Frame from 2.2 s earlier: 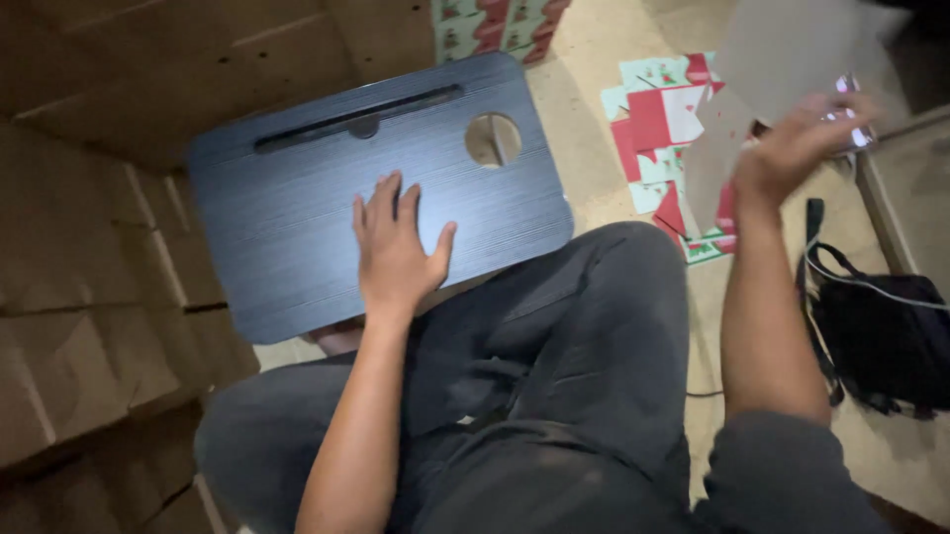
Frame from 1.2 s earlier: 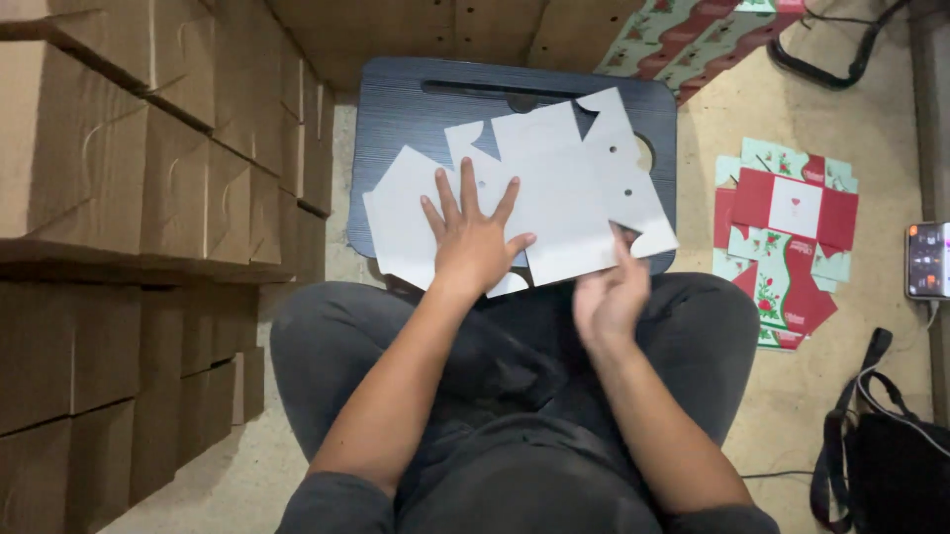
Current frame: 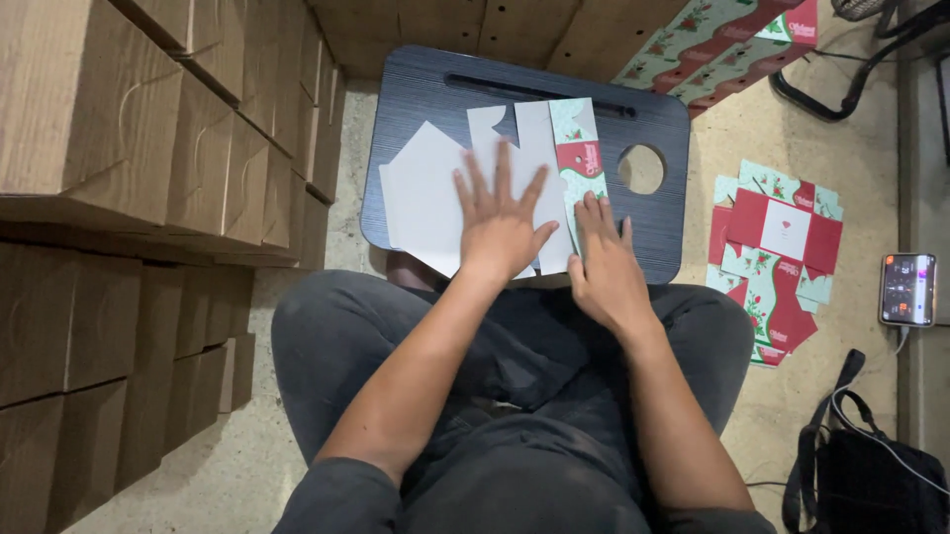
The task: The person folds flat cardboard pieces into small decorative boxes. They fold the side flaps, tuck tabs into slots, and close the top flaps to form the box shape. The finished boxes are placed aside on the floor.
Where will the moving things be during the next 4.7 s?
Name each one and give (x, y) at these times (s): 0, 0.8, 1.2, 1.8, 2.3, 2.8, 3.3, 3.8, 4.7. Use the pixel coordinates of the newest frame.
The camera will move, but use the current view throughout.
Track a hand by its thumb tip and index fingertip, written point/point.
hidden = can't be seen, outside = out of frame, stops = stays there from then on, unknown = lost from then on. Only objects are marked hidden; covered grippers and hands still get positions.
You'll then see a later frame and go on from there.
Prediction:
red and green floral cardboard box blank: (520, 185) (515, 186) (509, 178) (515, 178) (573, 188) (552, 170) (536, 179) (531, 179) (556, 175)
left hand: (559, 223)/(549, 169) (554, 228)/(575, 188) (553, 227)/(578, 190) (541, 224)/(569, 181) (543, 241)/(524, 184) (509, 155)/(518, 143) (530, 204)/(474, 128) (532, 206)/(482, 132) (562, 191)/(542, 138)
right hand: (572, 257)/(575, 208) (582, 201)/(584, 148) (589, 222)/(593, 183) (561, 226)/(602, 169) (707, 195)/(694, 173) (604, 214)/(587, 176) (549, 258)/(565, 202) (549, 189)/(570, 147) (589, 200)/(603, 163)

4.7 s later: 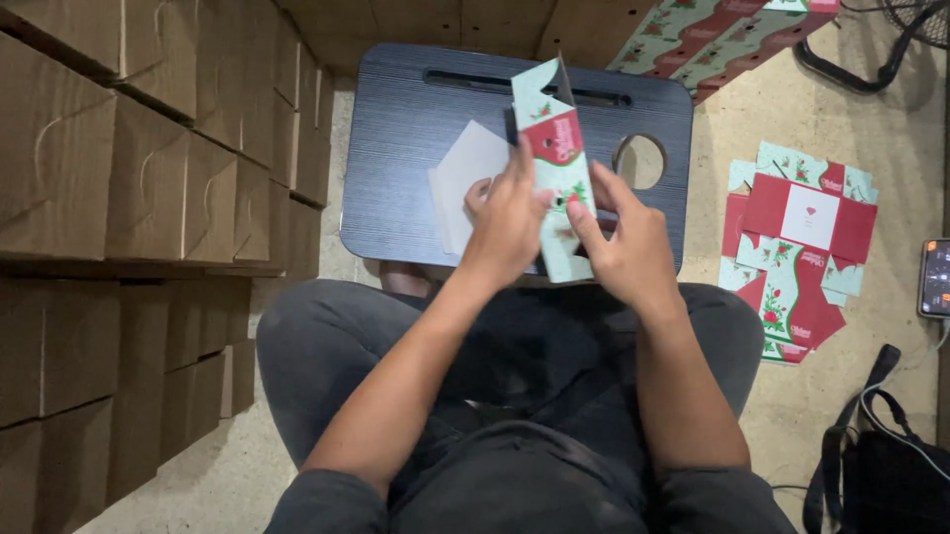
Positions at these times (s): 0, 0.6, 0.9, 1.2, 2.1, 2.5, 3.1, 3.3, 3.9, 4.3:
red and green floral cardboard box blank: (537, 175) (574, 178) (551, 176) (565, 168) (551, 174) (550, 168) (550, 174) (550, 172) (512, 165) (508, 166)
left hand: (547, 190)/(523, 136) (470, 178)/(418, 148) (429, 140)/(433, 140) (569, 220)/(537, 140) (541, 219)/(527, 170) (543, 219)/(531, 168) (569, 260)/(526, 169) (557, 252)/(529, 165) (571, 242)/(593, 198) (588, 261)/(589, 206)
right hand: (568, 204)/(586, 161) (674, 175)/(658, 169) (634, 180)/(625, 178) (614, 200)/(619, 193) (554, 200)/(570, 154) (551, 204)/(565, 156) (556, 251)/(572, 179) (572, 241)/(590, 158) (641, 186)/(627, 179) (619, 226)/(615, 185)

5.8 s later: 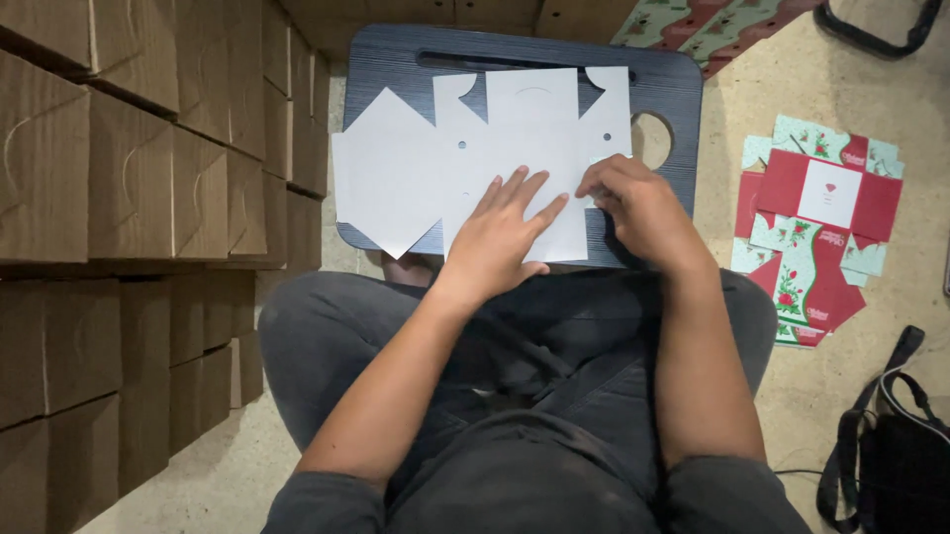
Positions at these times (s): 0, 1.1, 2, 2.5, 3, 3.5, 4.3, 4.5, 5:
red and green floral cardboard box blank: (493, 160) (496, 166) (552, 156) (553, 144) (549, 141) (598, 146) (595, 143) (595, 143) (584, 144)
left hand: (540, 271)/(567, 201) (517, 207)/(496, 150) (528, 273)/(538, 195) (517, 199)/(502, 143) (501, 201)/(472, 143) (516, 274)/(523, 190) (500, 212)/(494, 160) (486, 217)/(491, 164) (478, 228)/(482, 187)
right hand: (594, 201)/(581, 194) (543, 218)/(591, 130) (622, 209)/(611, 190) (526, 215)/(559, 182) (535, 202)/(555, 174) (588, 205)/(587, 187) (522, 215)/(559, 197) (537, 212)/(562, 194) (560, 217)/(583, 142)

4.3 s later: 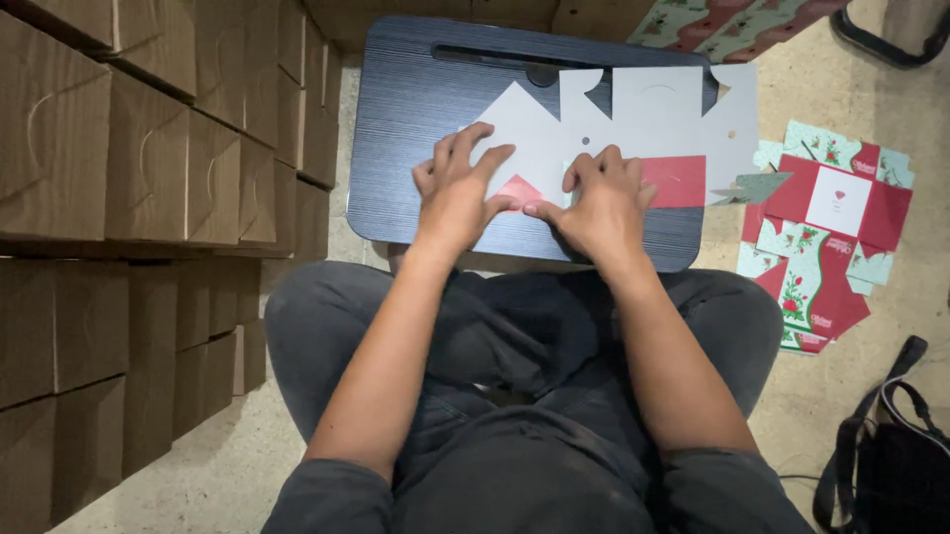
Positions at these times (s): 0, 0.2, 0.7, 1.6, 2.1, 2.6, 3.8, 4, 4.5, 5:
red and green floral cardboard box blank: (609, 141) (608, 140) (598, 141) (581, 195) (567, 194) (534, 162) (506, 157) (499, 157) (493, 161) (512, 158)
left hand: (510, 207)/(506, 154) (496, 212)/(502, 158) (487, 222)/(493, 182) (533, 229)/(561, 203) (558, 246)/(552, 205) (571, 239)/(534, 179) (578, 241)/(567, 172) (576, 245)/(563, 178) (561, 251)/(561, 180) (553, 241)/(552, 177)
right hand: (532, 210)/(570, 194) (547, 208)/(573, 191) (571, 214)/(596, 138) (620, 177)/(630, 191) (655, 188)/(657, 167) (641, 159)/(640, 151) (569, 171)/(615, 131) (598, 166)/(650, 123) (624, 159)/(619, 135) (589, 199)/(581, 179)

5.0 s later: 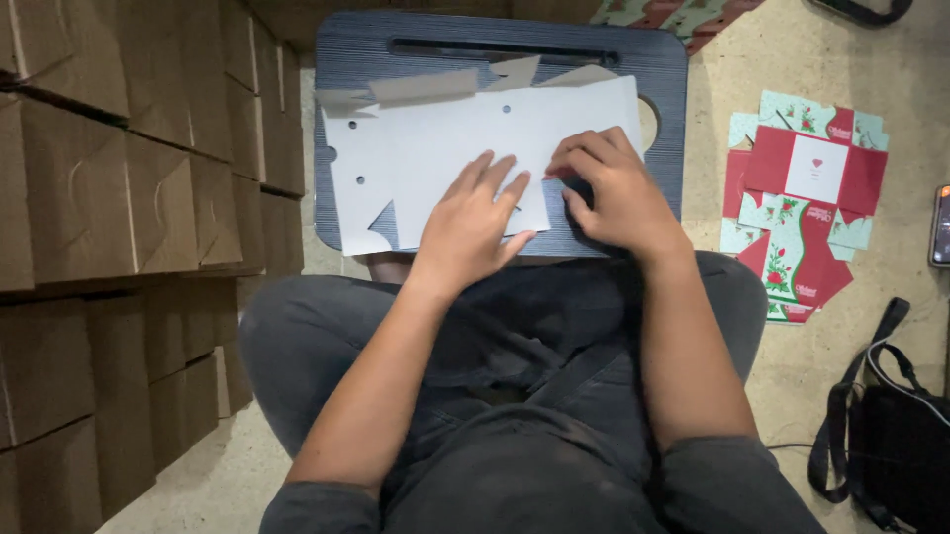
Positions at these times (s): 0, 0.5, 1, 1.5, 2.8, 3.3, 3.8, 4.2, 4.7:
red and green floral cardboard box blank: (482, 156) (486, 148) (487, 148) (536, 155) (544, 139) (587, 131) (593, 133) stops
left hand: (532, 238)/(525, 173) (487, 178)/(463, 136) (488, 210)/(465, 152) (507, 274)/(511, 185) (463, 201)/(427, 136) (488, 268)/(467, 159) (469, 198)/(458, 151) (467, 191)/(419, 128) (465, 198)/(448, 170)
right hand: (564, 192)/(555, 172) (508, 187)/(548, 160) (520, 181)/(549, 128) (587, 183)/(598, 158) (533, 193)/(568, 154) (584, 188)/(610, 162) (535, 205)/(546, 181) (489, 192)/(541, 177) (520, 195)/(553, 179)

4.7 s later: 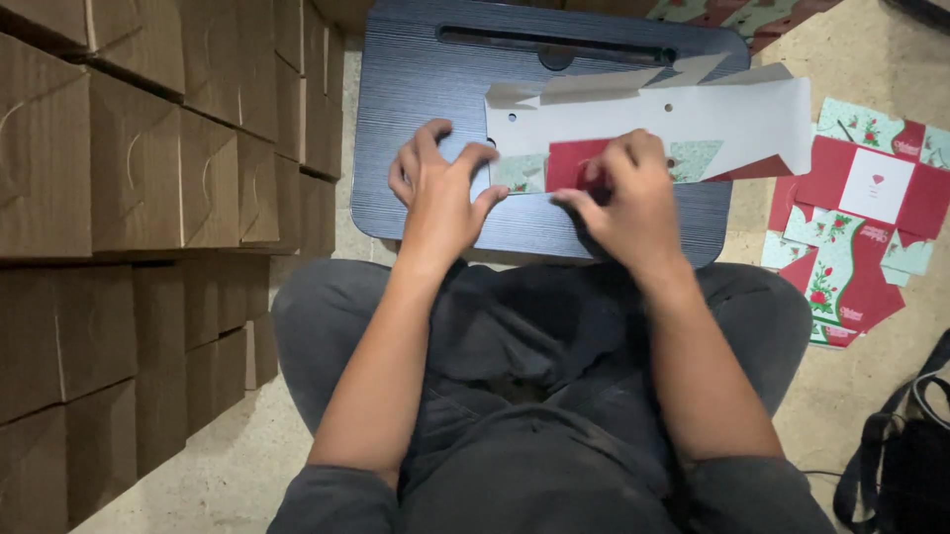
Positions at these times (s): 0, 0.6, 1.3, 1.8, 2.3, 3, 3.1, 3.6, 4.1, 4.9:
red and green floral cardboard box blank: (646, 128) (636, 138) (611, 132) (616, 131) (612, 134) (618, 128) (618, 128) (623, 126) (627, 125) (645, 122)
left hand: (504, 193)/(489, 163) (536, 192)/(524, 195) (543, 187)/(523, 187) (556, 192)/(544, 172) (472, 213)/(475, 197) (506, 194)/(507, 192) (511, 186)/(510, 184) (542, 180)/(535, 182) (560, 178)/(552, 187) (548, 178)/(545, 189)
right hand: (561, 193)/(597, 180) (603, 187)/(600, 177) (585, 183)/(576, 177) (585, 175)/(581, 176) (590, 175)/(584, 176) (588, 173)/(581, 173) (588, 173)/(582, 173) (589, 174)/(585, 174) (588, 182)/(588, 168) (619, 170)/(620, 170)

